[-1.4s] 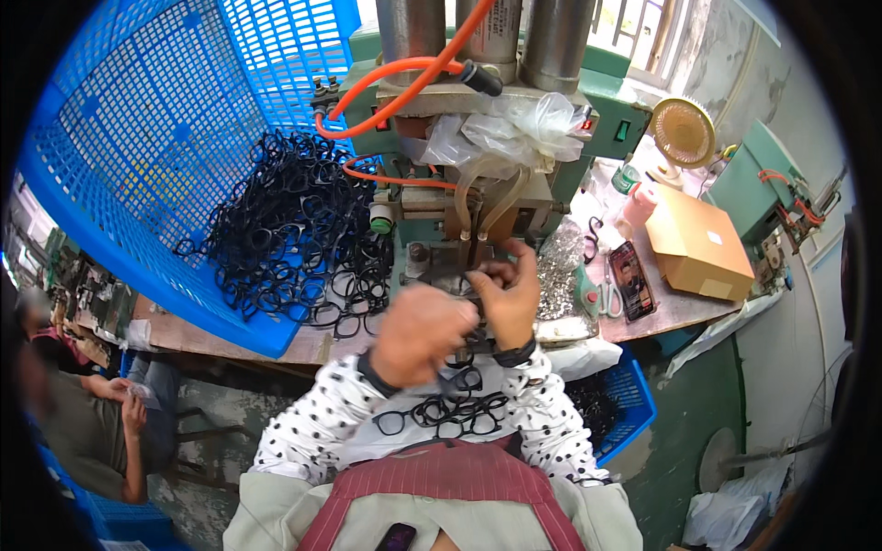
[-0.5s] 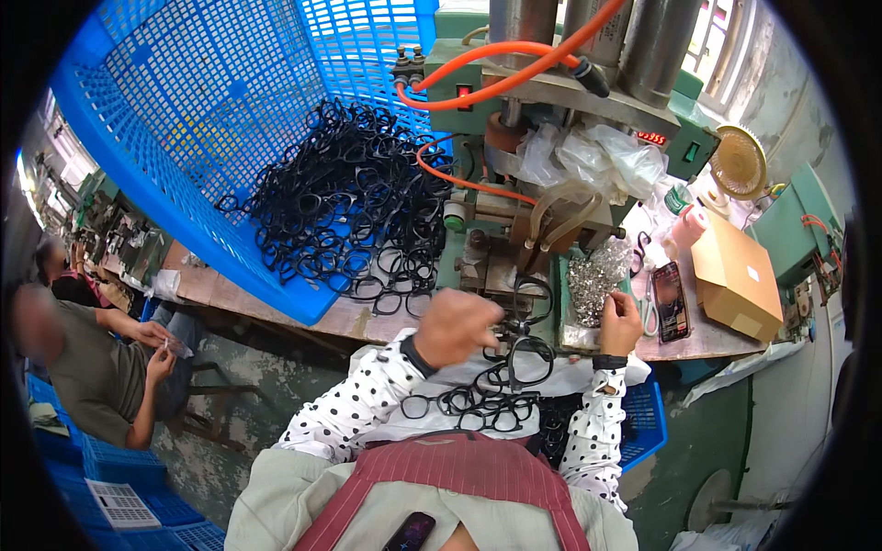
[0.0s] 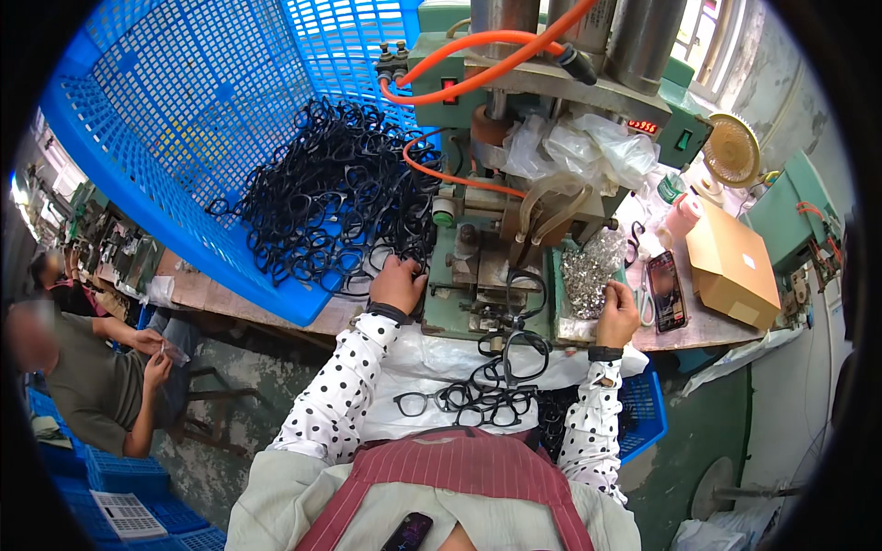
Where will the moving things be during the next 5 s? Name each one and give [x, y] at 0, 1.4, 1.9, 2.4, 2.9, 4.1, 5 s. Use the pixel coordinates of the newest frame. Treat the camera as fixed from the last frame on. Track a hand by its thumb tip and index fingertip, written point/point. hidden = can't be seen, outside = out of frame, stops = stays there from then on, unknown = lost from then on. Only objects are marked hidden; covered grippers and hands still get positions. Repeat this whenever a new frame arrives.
black eyeglass frame: [390, 262] [523, 326] [531, 314] [539, 303] [539, 303] hidden hidden
black eyeglass frame: hidden hidden hidden hidden [399, 232] [450, 205] [499, 315]
left hand: [423, 277]/[414, 272] [510, 338]/[543, 324] [525, 340]/[551, 324] [413, 293]/[412, 282] [415, 257]/[414, 249] [453, 219]/[463, 197] [483, 304]/[511, 280]
right hand: [610, 288]/[610, 281] [571, 255]/[585, 244] [602, 288]/[607, 282] [604, 277]/[608, 271] [587, 260]/[592, 254] [513, 265]/[546, 239] [519, 256]/[555, 231]

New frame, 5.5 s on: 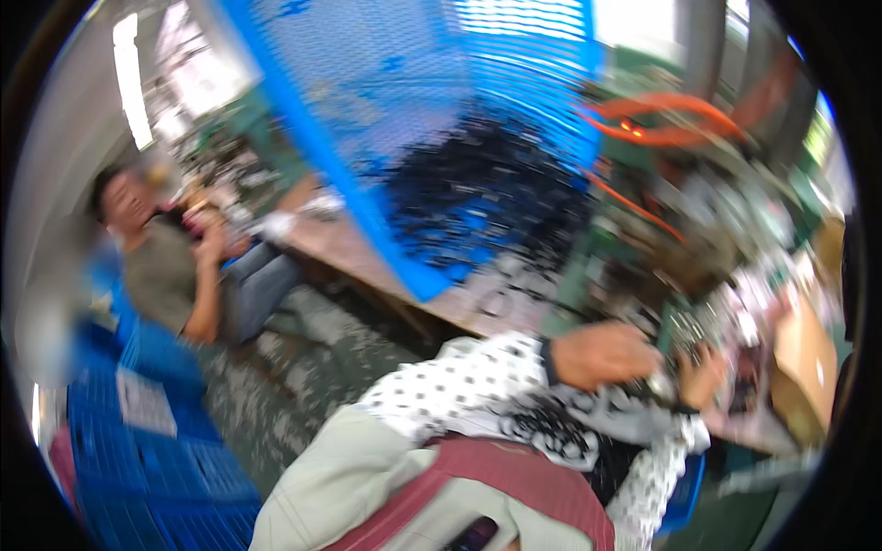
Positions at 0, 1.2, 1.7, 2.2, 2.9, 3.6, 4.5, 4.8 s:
black eyeglass frame: hidden hidden [455, 231] [598, 218] [609, 229] [629, 370] stops
left hand: [620, 374]/[650, 368] [473, 265]/[463, 254] [461, 228]/[462, 224] [599, 228]/[603, 217] [605, 237]/[609, 226] [619, 374]/[647, 367] [520, 224]/[548, 216] [528, 234]/[547, 229]
right hand: [689, 353]/[700, 343] [695, 342]/[701, 336] [660, 318]/[666, 306] [654, 321]/[662, 309] [643, 308]/[670, 299] [700, 362]/[710, 357] [703, 354]/[705, 352] [701, 352]/[702, 347]

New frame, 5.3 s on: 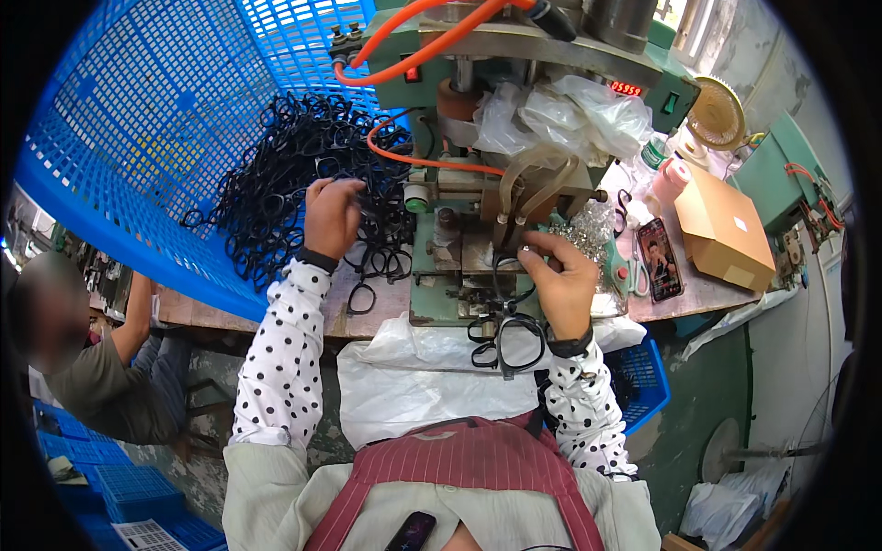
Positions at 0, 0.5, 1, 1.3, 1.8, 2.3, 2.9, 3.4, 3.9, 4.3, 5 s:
black eyeglass frame: [356, 207] [420, 200] [511, 313] [515, 309] [522, 307] [522, 307] [522, 307] hidden hidden hidden hidden
black eyeglass frame: hidden hidden hidden hidden hidden [361, 218] [490, 308] [430, 221] [516, 314] [514, 307] [520, 308]
left hand: [355, 202]/[357, 194] [411, 201]/[418, 191] [504, 294]/[517, 290] [509, 288]/[516, 286] [435, 273]/[440, 267] [367, 221]/[369, 212] [511, 321]/[531, 300] [437, 233]/[438, 200] [505, 330]/[537, 317] [507, 324]/[536, 310] [344, 204]/[332, 200]
right hand: [525, 256]/[528, 239] [505, 246]/[534, 215] [577, 237]/[596, 218] [580, 267]/[592, 255] [594, 261]/[596, 255] [601, 258]/[602, 254] [552, 243]/[555, 233] [502, 246]/[531, 224] [562, 236]/[584, 215] [586, 273]/[597, 270] [596, 261]/[597, 257]

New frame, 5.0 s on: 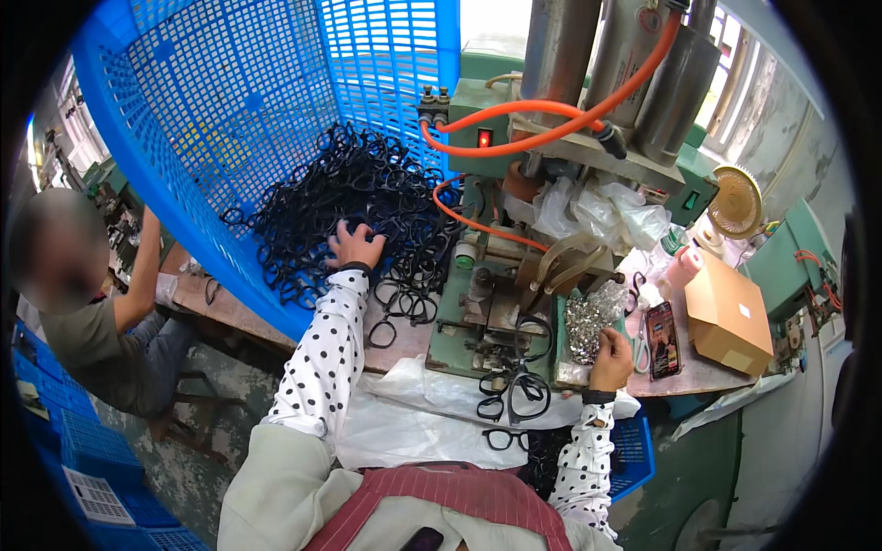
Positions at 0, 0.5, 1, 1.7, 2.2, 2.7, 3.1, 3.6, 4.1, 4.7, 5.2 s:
black eyeglass frame: hidden [380, 272] [466, 312] [530, 365] [526, 366] [526, 366] [526, 366] hidden hidden hidden hidden
black eyeglass frame: hidden hidden hidden hidden hidden [382, 253] [504, 341] [520, 390] [479, 277] [531, 364] [535, 360]
left hand: [382, 241]/[371, 235] [402, 286]/[401, 283] [469, 319]/[481, 303] [520, 373]/[547, 365] [416, 303]/[426, 295] [397, 268]/[397, 262] [507, 354]/[526, 342] [516, 396]/[541, 385] [480, 281]/[490, 257] [525, 377]/[552, 364] [492, 340]/[505, 327]
right hand: [604, 334]/[606, 331] [569, 325]/[570, 312] [533, 310]/[561, 286] [587, 338]/[595, 329] [599, 328]/[602, 325] [588, 324]/[590, 318] [548, 319]/[565, 298] [529, 307]/[559, 283] [529, 302]/[561, 283] [602, 349]/[611, 342] [607, 323]/[613, 325]

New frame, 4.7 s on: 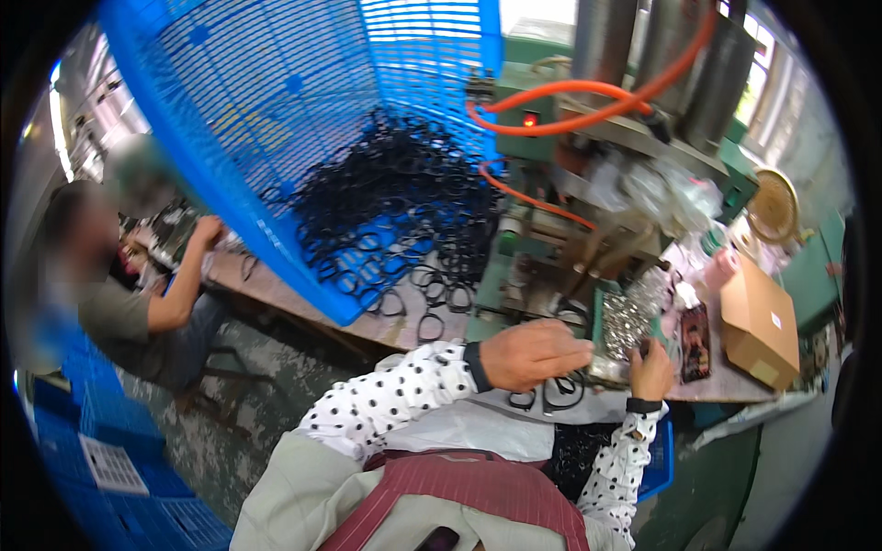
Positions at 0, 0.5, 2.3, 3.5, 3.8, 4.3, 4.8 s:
black eyeglass frame: hidden hidden hidden [380, 287] [418, 282] [551, 346] [504, 242]
left hand: [559, 368]/[588, 357] [529, 328]/[544, 316] [553, 370]/[584, 359] [395, 303]/[399, 282] [417, 294]/[423, 268] [559, 373]/[584, 353] [512, 250]/[518, 230]
right hand: [636, 348]/[645, 342] [643, 322]/[649, 324] [636, 315]/[656, 304] [644, 334]/[646, 326] [605, 315]/[609, 304] [574, 305]/[601, 283] [567, 293]/[602, 269]

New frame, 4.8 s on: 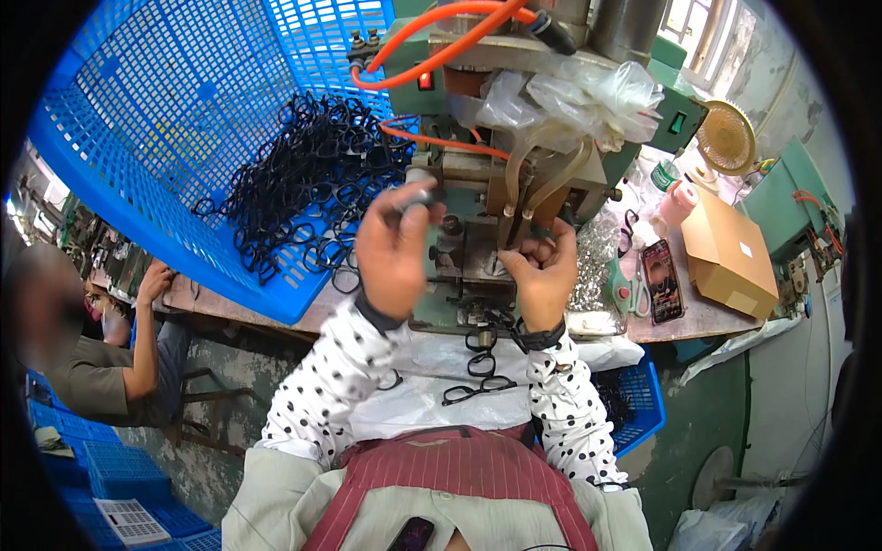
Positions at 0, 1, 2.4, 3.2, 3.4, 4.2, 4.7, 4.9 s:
black eyeglass frame: [416, 209] [520, 312] [508, 324] hidden hidden hidden hidden hidden
black eyeglass frame: hidden hidden [376, 254] [511, 327] [506, 322] stops
left hand: [427, 216]/[429, 193] [515, 326]/[541, 305] [382, 249]/[383, 238] [509, 340]/[536, 324] [509, 336]/[526, 318] [400, 231]/[397, 228] [398, 287]/[395, 292] [363, 262]/[362, 263]
right hand: [503, 251]/[538, 219] [597, 266]/[597, 258] [510, 268]/[538, 240] [592, 301]/[602, 291] [589, 280]/[592, 278] [609, 275]/[613, 269] [588, 267]/[590, 256] [545, 264]/[546, 248]

